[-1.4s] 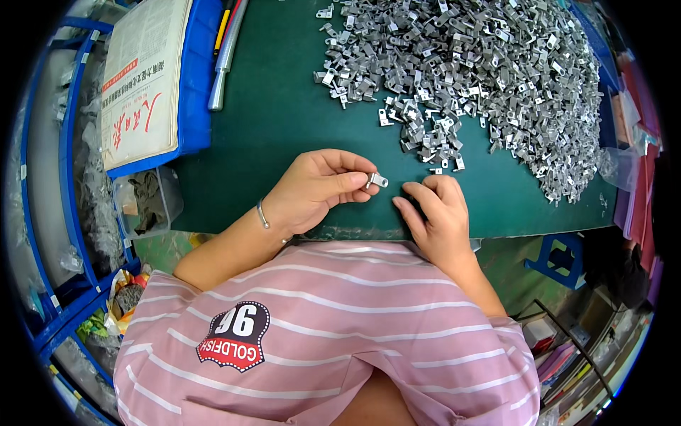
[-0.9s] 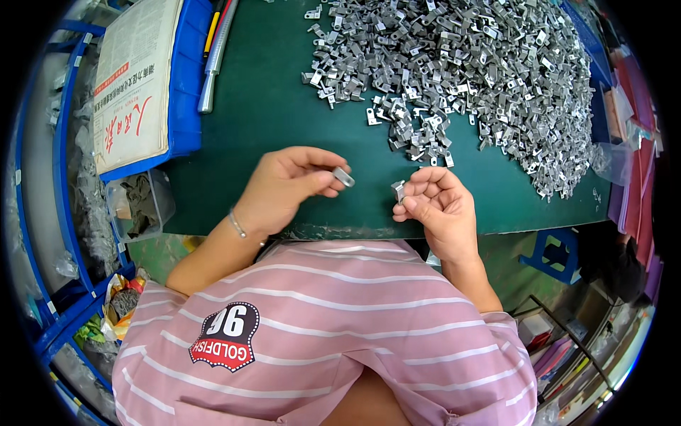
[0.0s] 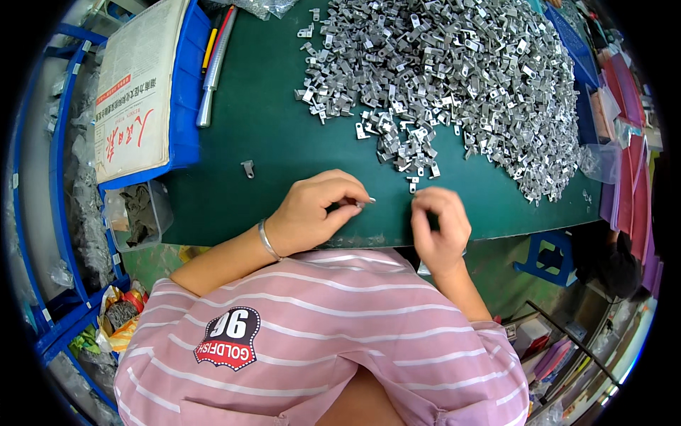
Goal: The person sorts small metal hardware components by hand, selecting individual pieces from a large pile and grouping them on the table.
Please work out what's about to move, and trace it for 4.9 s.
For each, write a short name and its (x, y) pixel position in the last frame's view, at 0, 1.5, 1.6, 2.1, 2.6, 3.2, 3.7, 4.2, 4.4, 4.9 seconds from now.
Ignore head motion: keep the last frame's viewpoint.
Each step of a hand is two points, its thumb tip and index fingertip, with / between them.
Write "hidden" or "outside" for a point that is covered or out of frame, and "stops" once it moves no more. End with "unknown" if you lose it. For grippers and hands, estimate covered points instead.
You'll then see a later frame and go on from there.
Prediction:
small metal angle bracket: (365, 201) (355, 216) stops
small metal angle bracket: (413, 184) (370, 214) stops
small metal angle bracket: (434, 169) (434, 169) (420, 171) (423, 174) (408, 196) (399, 179) (377, 207) hidden hidden hidden
small metal angle bracket: hidden hidden hidden hidden hidden hidden (421, 168) (413, 173) (406, 188) (402, 193)
left hand: (355, 209)/(363, 198) (348, 221)/(353, 205) (355, 213)/(360, 194) (388, 167)/(399, 160) (395, 199)/(397, 187) (351, 198)/(358, 189) (369, 208)/(373, 197) (370, 187)/(373, 175) (385, 168)/(393, 156) (377, 167)/(381, 157)
right hand: (415, 205)/(420, 200) (388, 203)/(390, 199) (411, 179)/(418, 168) (417, 184)/(430, 170) (411, 202)/(416, 194) (407, 187)/(409, 183) (405, 192)/(405, 187) (419, 177)/(420, 170) (414, 193)/(416, 189) (412, 202)/(420, 198)

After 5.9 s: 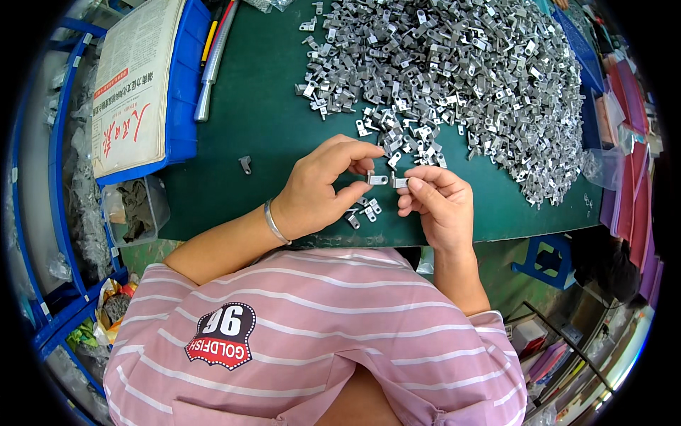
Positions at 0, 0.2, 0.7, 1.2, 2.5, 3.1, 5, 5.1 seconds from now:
small metal angle bracket: (377, 179) (376, 181) (368, 192) (369, 191) hidden hidden hidden hidden
small metal angle bracket: (394, 160) (394, 160) (393, 164) (401, 185) hidden hidden hidden hidden
left hand: (365, 184)/(379, 151) (363, 186)/(377, 153) (349, 197)/(354, 191) (373, 164)/(380, 151) (370, 158)/(376, 136) (382, 155)/(382, 149) (349, 165)/(357, 160) (349, 165)/(357, 160)
right hand: (415, 180)/(406, 171) (410, 186)/(407, 178) (398, 174)/(398, 162) (414, 186)/(404, 176) (410, 158)/(402, 148) (410, 159)/(410, 148) (416, 171)/(415, 161) (415, 173)/(414, 163)

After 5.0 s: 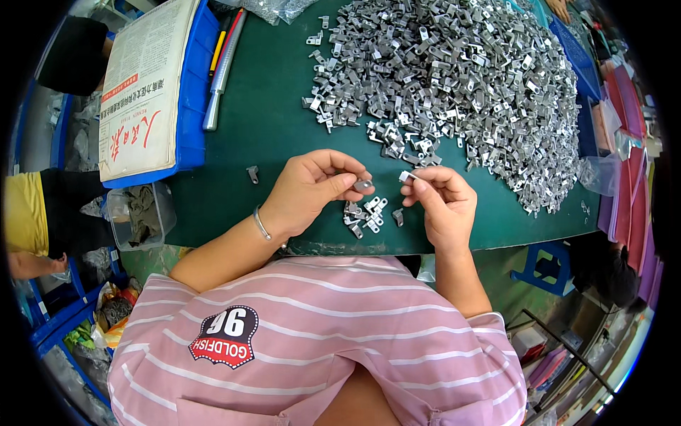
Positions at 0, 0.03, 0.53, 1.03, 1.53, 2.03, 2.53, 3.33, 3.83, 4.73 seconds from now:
small metal angle bracket: (406, 177) (405, 179) (386, 176) (377, 205) hidden hidden hidden hidden hidden hidden
small metal angle bracket: hidden hidden hidden hidden (422, 176) (416, 169) (404, 194) hidden hidden hidden
left hand: (353, 176)/(361, 172) (353, 177)/(361, 172) (357, 182)/(368, 167) (350, 206)/(364, 184) (345, 229)/(354, 205) (340, 201)/(345, 197) (354, 212)/(357, 208) (390, 154)/(396, 139) (376, 146)/(384, 137) (363, 209)/(369, 201)
right hand: (417, 182)/(417, 173) (416, 185)/(415, 175) (397, 193)/(396, 186) (384, 230)/(383, 199) (378, 225)/(380, 204) (416, 174)/(418, 159) (419, 187)/(411, 181) (418, 176)/(427, 161) (411, 176)/(422, 156) (416, 174)/(423, 162)

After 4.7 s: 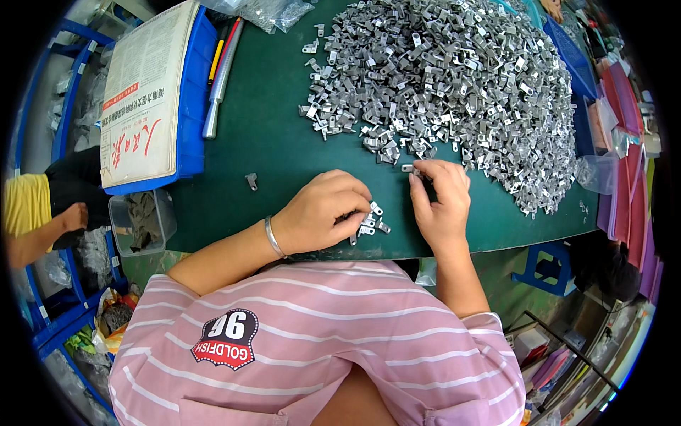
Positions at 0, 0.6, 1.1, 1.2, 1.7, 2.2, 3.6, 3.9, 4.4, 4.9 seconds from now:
small metal angle bracket: (409, 168) (382, 198) (382, 196) (379, 196) (252, 169) hidden (241, 168) stops
small metal angle bracket: hidden (417, 181) (407, 197) (409, 201) (412, 196) (412, 176) hidden hidden hidden hidden
left hand: (360, 214)/(365, 207) (374, 204)/(373, 192) (367, 190)/(369, 185) (364, 190)/(366, 184) (246, 172)/(246, 165) (273, 178)/(265, 161) (360, 177)/(363, 162) (363, 177)/(366, 161) (367, 166)/(368, 154) (369, 163)/(368, 156)
right hand: (412, 179)/(418, 167) (419, 187)/(420, 172) (417, 197)/(415, 186) (419, 199)/(415, 187) (419, 197)/(420, 187) (422, 177)/(415, 160) (411, 166)/(409, 163) (418, 167)/(417, 164) (415, 173)/(416, 164) (417, 169)/(423, 164)

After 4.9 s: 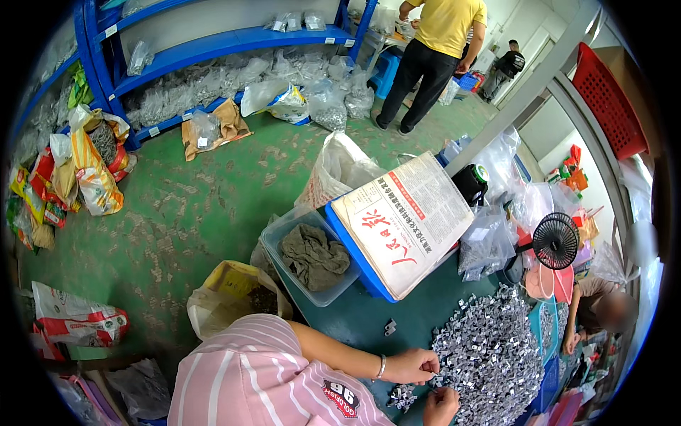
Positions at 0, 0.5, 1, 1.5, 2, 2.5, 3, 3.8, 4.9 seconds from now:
small metal angle bracket: hidden hidden (429, 382) (426, 387) (409, 392) hidden hidden hidden hidden
small metal angle bracket: hidden hidden hidden hidden hidden hidden (418, 384) (407, 382) (394, 316)
left hand: (432, 376)/(433, 372) (433, 375)/(436, 372) (414, 373)/(421, 369) (410, 377)/(419, 373) (406, 379)/(414, 374) (395, 384)/(401, 382) (409, 380)/(413, 378) (397, 377)/(404, 378) (380, 316)/(384, 311)
right hand: (432, 393)/(437, 392) (432, 391)/(437, 390) (424, 387)/(441, 385) (422, 390)/(437, 386) (410, 397)/(417, 397) (431, 389)/(440, 384) (424, 389)/(431, 386) (429, 381)/(439, 381) (435, 387)/(439, 384)

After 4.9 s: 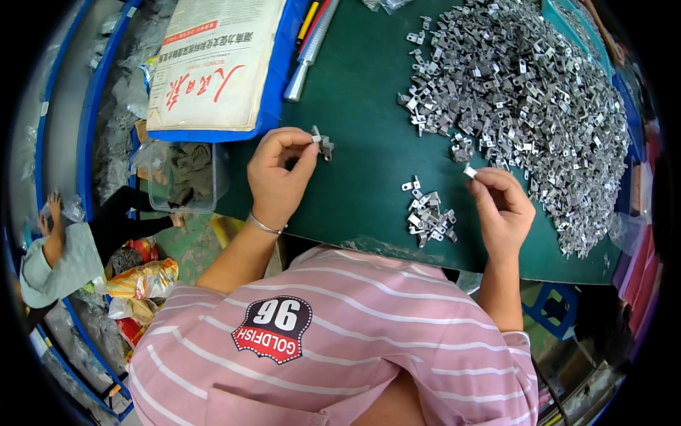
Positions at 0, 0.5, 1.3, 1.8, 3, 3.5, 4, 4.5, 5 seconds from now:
small metal angle bracket: (470, 171) (462, 186) hidden hidden hidden hidden hidden hidden hidden
small metal angle bracket: hidden hidden (466, 162) (422, 200) hidden hidden hidden hidden hidden
small metal angle bracket: hidden hidden hidden hidden hidden (468, 170) (424, 199) hidden hidden
small metal angle bracket: hidden hidden hidden hidden hidden (455, 153) (455, 153) (450, 175) (422, 198)
left hand: (312, 147)/(307, 139) (309, 146)/(311, 138) (403, 193)/(414, 186) (412, 204)/(421, 183) (411, 203)/(416, 202) (402, 193)/(412, 190) (413, 207)/(419, 192) (418, 211)/(421, 198) (413, 200)/(414, 190)
right hand: (476, 183)/(478, 176) (467, 198)/(470, 191) (473, 162)/(468, 155) (448, 197)/(448, 190) (455, 207)/(448, 203) (478, 172)/(474, 164) (446, 185)/(450, 174) (456, 182)/(458, 174) (466, 153)/(469, 145)

